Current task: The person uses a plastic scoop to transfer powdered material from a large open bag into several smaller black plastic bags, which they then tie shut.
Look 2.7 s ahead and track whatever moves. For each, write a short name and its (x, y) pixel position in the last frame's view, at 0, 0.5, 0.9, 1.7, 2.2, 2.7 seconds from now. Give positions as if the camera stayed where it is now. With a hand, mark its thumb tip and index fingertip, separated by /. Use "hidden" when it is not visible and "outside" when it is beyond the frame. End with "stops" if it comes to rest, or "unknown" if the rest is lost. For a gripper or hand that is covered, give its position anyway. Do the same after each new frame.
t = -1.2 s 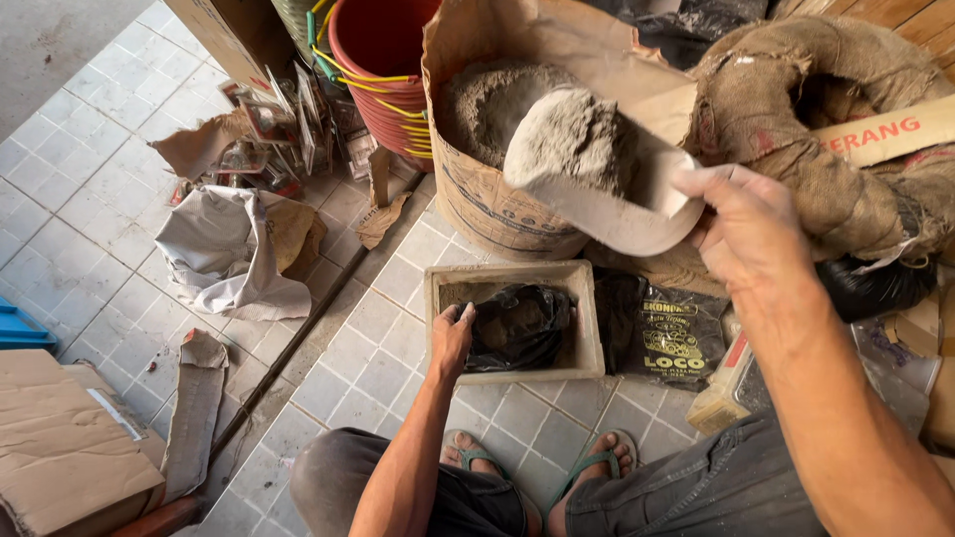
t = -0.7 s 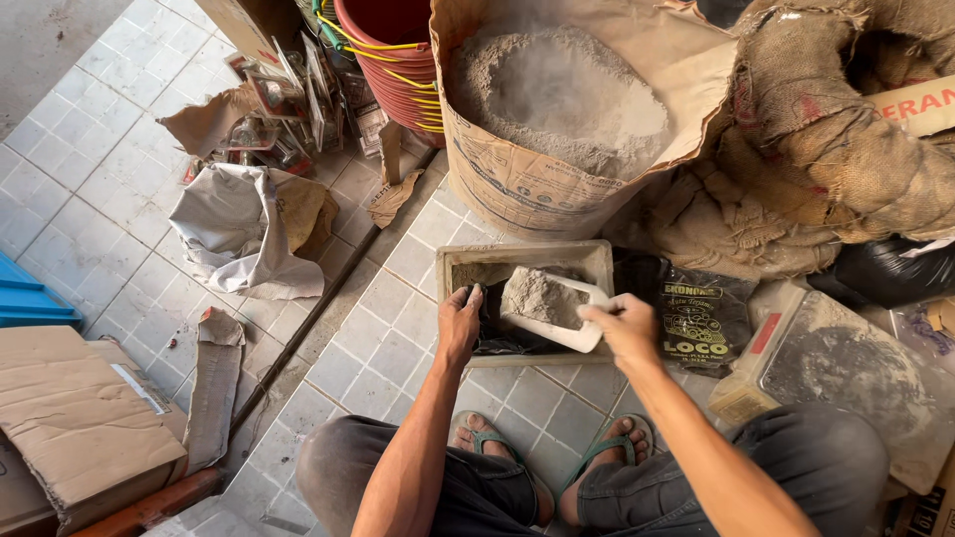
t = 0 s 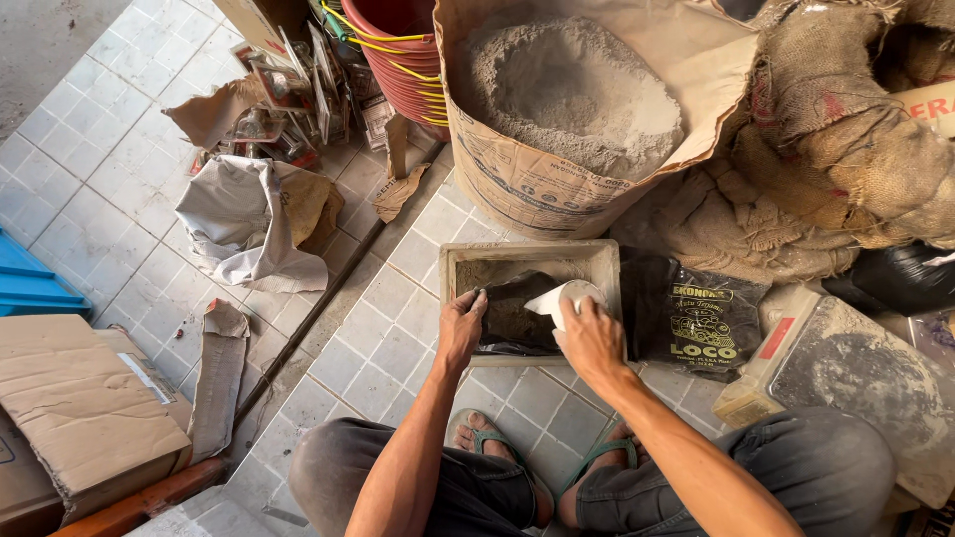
white plastic scoop: (563, 301) (653, 188) (608, 43) (546, 71) (548, 69) (617, 78)
left hand: (490, 297)/(493, 295) (483, 294)/(488, 313) (489, 290)/(487, 314) (486, 293)/(496, 302) (489, 286)/(501, 296) (479, 285)/(486, 296)
right hand: (558, 338)/(569, 318) (691, 235)/(757, 234) (618, 56)/(660, 37) (578, 68)/(599, 73) (583, 69)/(616, 68) (681, 89)/(698, 92)

